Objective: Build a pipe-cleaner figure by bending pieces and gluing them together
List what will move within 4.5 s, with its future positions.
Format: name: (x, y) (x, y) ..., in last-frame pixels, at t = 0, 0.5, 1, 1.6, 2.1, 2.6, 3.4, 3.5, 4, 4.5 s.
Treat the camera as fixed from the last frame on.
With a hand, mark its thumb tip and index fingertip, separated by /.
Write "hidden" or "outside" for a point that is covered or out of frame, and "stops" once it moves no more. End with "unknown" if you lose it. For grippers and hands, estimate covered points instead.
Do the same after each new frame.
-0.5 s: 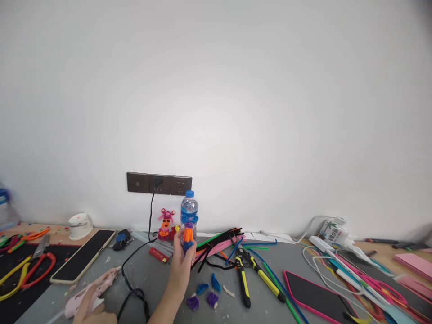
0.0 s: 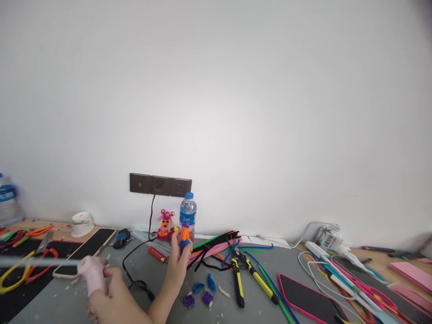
orange, purple and blue pipe-cleaner figure: hidden (183, 228) (187, 230) (192, 234) stops
pink hot glue gun: (92, 273) (220, 220) (221, 237) (222, 240) stops
right hand: (84, 305)/(95, 277) (205, 236)/(203, 238) (220, 246)/(208, 247) (220, 251)/(207, 253) (220, 252)/(206, 255) (220, 251)/(206, 254) (220, 250)/(208, 260) (220, 250)/(211, 268) (221, 252)/(214, 276) (219, 253)/(213, 277)

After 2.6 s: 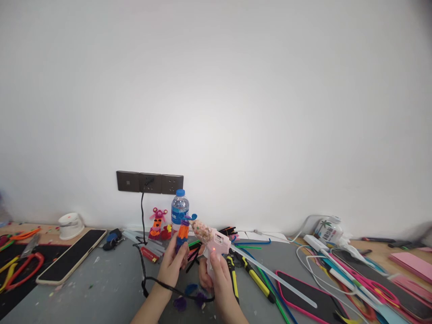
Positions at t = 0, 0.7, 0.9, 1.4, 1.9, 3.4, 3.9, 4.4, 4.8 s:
pink hot glue gun: (215, 239) (215, 239) (215, 239) (215, 240) (215, 240) (210, 242) (217, 235) (88, 261) (87, 288)
left hand: (186, 241)/(182, 227) (185, 240)/(182, 226) (185, 240)/(183, 226) (186, 241)/(183, 226) (184, 241)/(180, 226) (184, 240)/(183, 227) (187, 241)/(191, 237) (191, 243)/(195, 243) (188, 242)/(191, 238)
right hand: (212, 251)/(198, 255) (212, 251)/(200, 261) (212, 251)/(203, 269) (212, 253)/(205, 278) (210, 254)/(205, 279) (203, 255)/(202, 279) (223, 247)/(203, 272) (89, 267)/(85, 278) (89, 316)/(103, 273)

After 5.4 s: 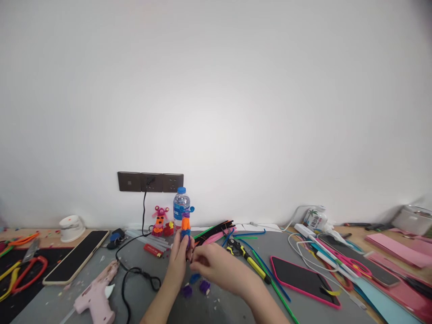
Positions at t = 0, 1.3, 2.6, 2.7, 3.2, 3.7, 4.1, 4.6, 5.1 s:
orange, purple and blue pipe-cleaner figure: (186, 225) (192, 232) (192, 231) (193, 231) (196, 234) stops
left hand: (189, 233)/(189, 234) (192, 239)/(196, 233) (195, 239)/(199, 231) (196, 240)/(200, 233) (197, 243)/(198, 232) unknown
right hand: (196, 266)/(193, 278) (211, 234)/(212, 240) (215, 232)/(214, 233) (217, 229)/(218, 234) (216, 231)/(217, 235) (214, 232)/(213, 234) (212, 234)/(210, 234) (215, 233)/(209, 232) (215, 233)/(210, 236)

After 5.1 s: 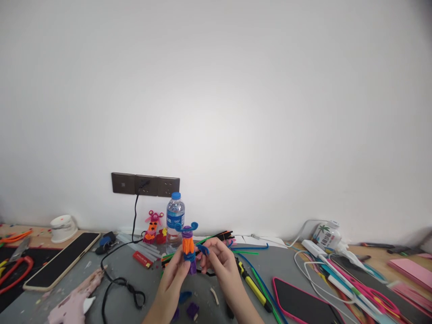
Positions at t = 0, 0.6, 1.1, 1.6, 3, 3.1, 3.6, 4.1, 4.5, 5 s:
orange, purple and blue pipe-cleaner figure: (188, 246) (189, 246) (191, 248) (189, 246) (198, 252) stops
small blue pipe-cleaner piece: (203, 249) (202, 251) (200, 251) (201, 246) (206, 241) (206, 241) stops
left hand: (187, 258)/(189, 242) (190, 256)/(194, 240) (191, 258)/(196, 243) (191, 256)/(194, 241) (199, 262)/(203, 252) (198, 262)/(202, 250) (199, 264)/(201, 247) stops
right hand: (208, 246)/(202, 249) (206, 245)/(200, 252) (201, 252)/(202, 255) (204, 246)/(204, 252) (211, 242)/(211, 253) (211, 242)/(211, 253) (211, 243)/(212, 253) (211, 243)/(217, 258) stops

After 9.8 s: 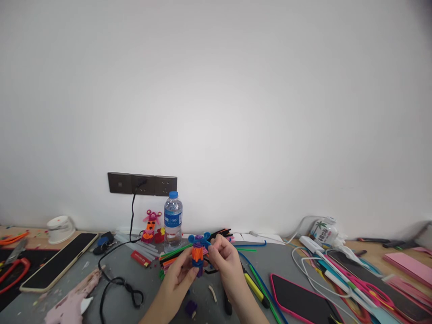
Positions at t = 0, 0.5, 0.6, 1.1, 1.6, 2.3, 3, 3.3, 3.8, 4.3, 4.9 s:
right hand: (209, 243)/(215, 255) (215, 236)/(214, 250) (217, 235)/(214, 250) (213, 238)/(209, 238) (206, 245)/(206, 241) (209, 245)/(208, 248) (207, 243)/(208, 248) (207, 243)/(209, 249) (207, 243)/(210, 252) (207, 243)/(213, 255) (212, 240)/(209, 250)

